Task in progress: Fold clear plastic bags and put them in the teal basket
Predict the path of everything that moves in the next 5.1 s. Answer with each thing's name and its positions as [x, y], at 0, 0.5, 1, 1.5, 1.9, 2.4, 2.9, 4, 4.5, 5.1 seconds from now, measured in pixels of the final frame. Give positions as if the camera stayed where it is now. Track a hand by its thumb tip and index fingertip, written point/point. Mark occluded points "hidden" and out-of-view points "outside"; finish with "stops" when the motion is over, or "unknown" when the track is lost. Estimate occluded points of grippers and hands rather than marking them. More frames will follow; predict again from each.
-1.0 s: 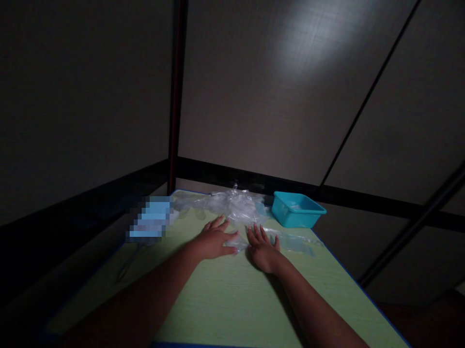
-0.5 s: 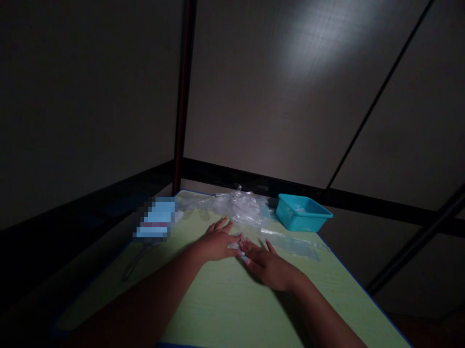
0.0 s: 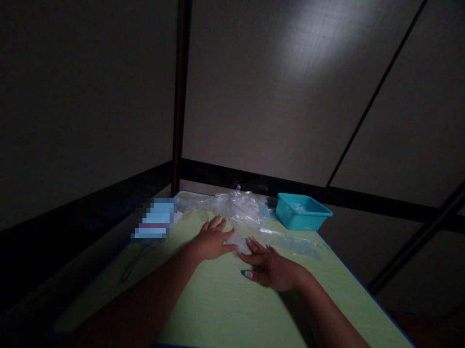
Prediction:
left hand: [238, 247]/[236, 230] [252, 261]/[257, 244] [241, 247]/[239, 230] [242, 247]/[244, 237] [237, 246]/[243, 234] [231, 239]/[233, 227] [232, 241]/[230, 226] [230, 230]/[233, 220] [235, 248]/[229, 237] [236, 254]/[228, 236]

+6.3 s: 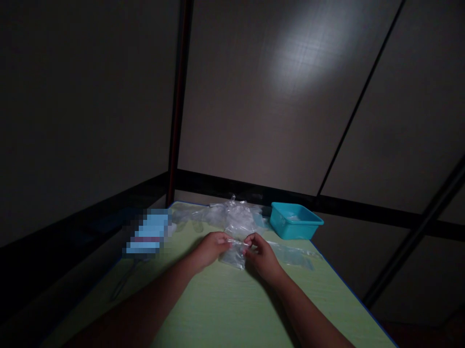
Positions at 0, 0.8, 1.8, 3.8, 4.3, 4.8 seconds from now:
small folded clear plastic bag: [235, 253] [238, 245] [241, 241] [292, 218] hidden hidden
left hand: [234, 244]/[233, 243] [238, 246]/[239, 247] [237, 247]/[232, 253] unknown
right hand: [244, 250]/[246, 245] [246, 244]/[251, 248] [251, 243]/[254, 247] [286, 209]/[287, 209] unknown

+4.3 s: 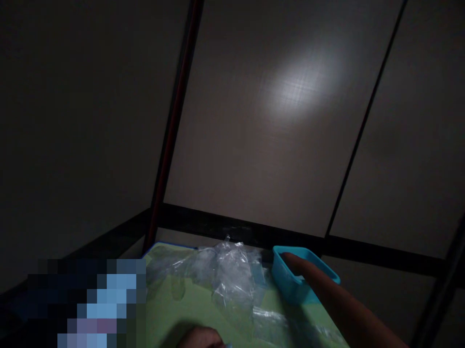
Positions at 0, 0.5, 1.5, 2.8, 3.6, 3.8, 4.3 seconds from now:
large clear plastic bag: [177, 268] [177, 268] [181, 267] outside outside outside [223, 334]

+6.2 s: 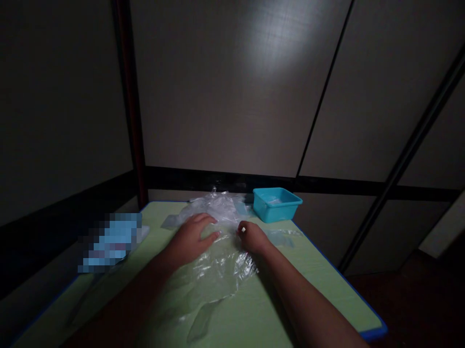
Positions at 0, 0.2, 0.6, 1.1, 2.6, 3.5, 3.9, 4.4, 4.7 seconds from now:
left hand: [218, 235]/[219, 224] [229, 274]/[235, 241] [216, 301]/[228, 244] [209, 303]/[221, 243] [197, 231]/[196, 227] [204, 226]/[200, 229] [210, 226]/[208, 232] [218, 252]/[216, 239] [210, 263]/[211, 234]
right hand: [239, 232]/[238, 234] [239, 231]/[240, 233] [242, 230]/[244, 231] [231, 250]/[231, 251] [237, 240]/[235, 239] [237, 241]/[237, 238] stops

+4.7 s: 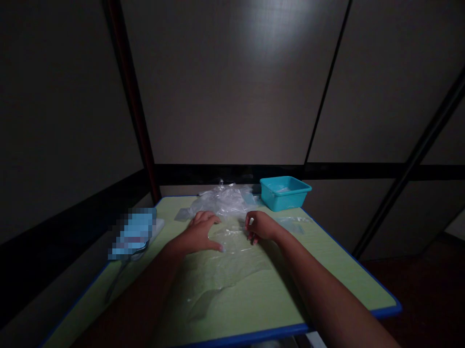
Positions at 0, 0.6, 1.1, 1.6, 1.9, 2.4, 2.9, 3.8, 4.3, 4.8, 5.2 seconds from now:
left hand: [221, 250]/[221, 224] [212, 259]/[216, 220] [224, 254]/[228, 231] [228, 256]/[230, 229] [227, 264]/[232, 227] [227, 259]/[231, 228] [227, 247]/[231, 229] [228, 250]/[232, 232] [228, 248]/[232, 230] [225, 235]/[228, 221] [226, 243]/[225, 221]
right hand: [250, 230]/[246, 228] [250, 235]/[249, 234] [246, 221]/[247, 226] [245, 227]/[251, 232] [250, 232]/[250, 230] [252, 230]/[250, 227] [251, 228]/[250, 226] [251, 223]/[252, 224] [252, 229]/[252, 228] [246, 217]/[246, 213] [234, 232]/[232, 219]

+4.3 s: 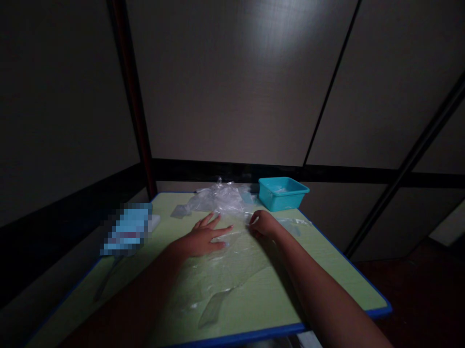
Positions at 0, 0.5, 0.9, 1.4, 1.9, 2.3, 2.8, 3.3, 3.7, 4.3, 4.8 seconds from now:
narrow flat clear plastic bag: [291, 226] [291, 226] [291, 226] [291, 226] [291, 226] [291, 226] [291, 226] [291, 226] [289, 223] [256, 217] [245, 203]
left hand: [225, 246]/[229, 228] [222, 233]/[225, 220] [223, 242]/[223, 219] unknown
right hand: [249, 228]/[250, 227] [244, 216]/[244, 212] [231, 231]/[229, 218] [228, 231]/[233, 210] [238, 224]/[245, 204] [243, 220]/[252, 201] [244, 219]/[250, 200] [245, 221]/[253, 203] [258, 215]/[266, 220] [260, 220]/[264, 216] [258, 198]/[256, 196]

